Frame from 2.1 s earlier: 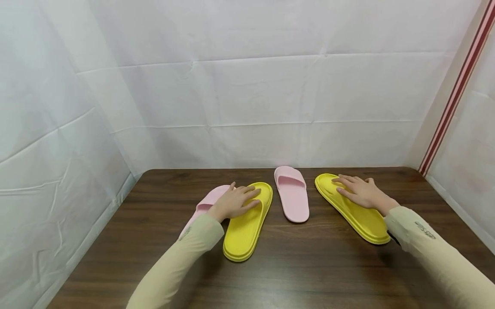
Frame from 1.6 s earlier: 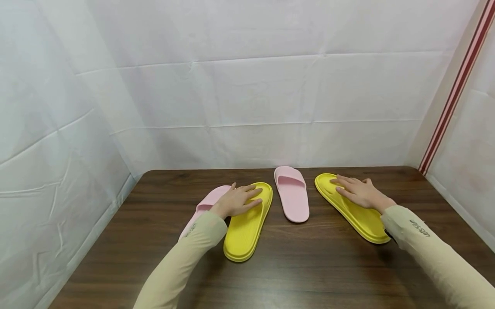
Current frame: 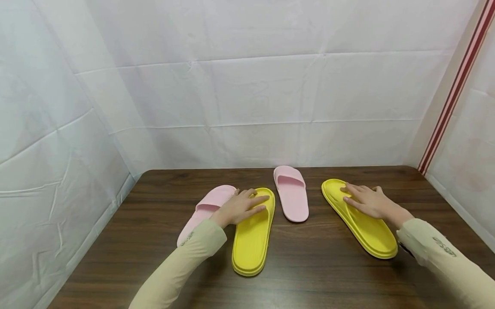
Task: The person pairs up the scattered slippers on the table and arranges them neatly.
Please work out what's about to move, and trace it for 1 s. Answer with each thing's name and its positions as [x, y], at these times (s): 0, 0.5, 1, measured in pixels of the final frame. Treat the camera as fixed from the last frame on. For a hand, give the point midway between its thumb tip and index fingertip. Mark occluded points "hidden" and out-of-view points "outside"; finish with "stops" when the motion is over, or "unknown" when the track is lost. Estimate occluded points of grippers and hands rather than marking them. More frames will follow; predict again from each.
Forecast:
yellow slipper: [254, 231] [257, 232] [265, 230]

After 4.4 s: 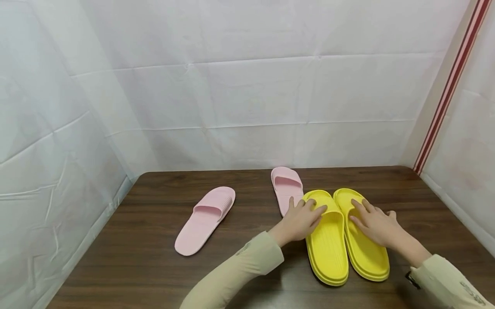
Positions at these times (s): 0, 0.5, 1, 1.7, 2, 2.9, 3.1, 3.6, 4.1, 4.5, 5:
yellow slipper: [325, 235] [324, 235] [326, 235] [330, 230] stops
left hand: [316, 209] [312, 222] [313, 230] [317, 225] [318, 224] [317, 222] [317, 222] [316, 223] [312, 221] [298, 214] [277, 212]

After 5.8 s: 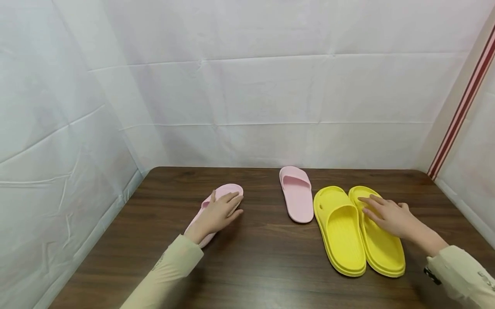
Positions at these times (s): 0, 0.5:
left hand: [239, 202] [222, 204]
right hand: [350, 202] [333, 195]

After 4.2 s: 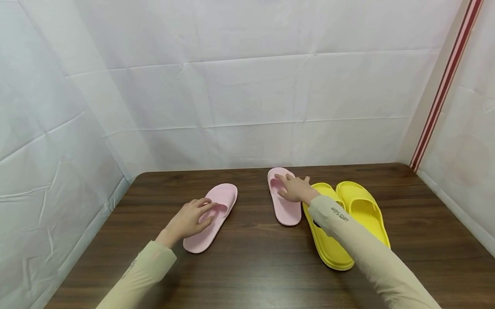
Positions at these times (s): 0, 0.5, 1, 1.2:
pink slipper: [211, 217] [223, 216] stops
left hand: [213, 209] [223, 206] stops

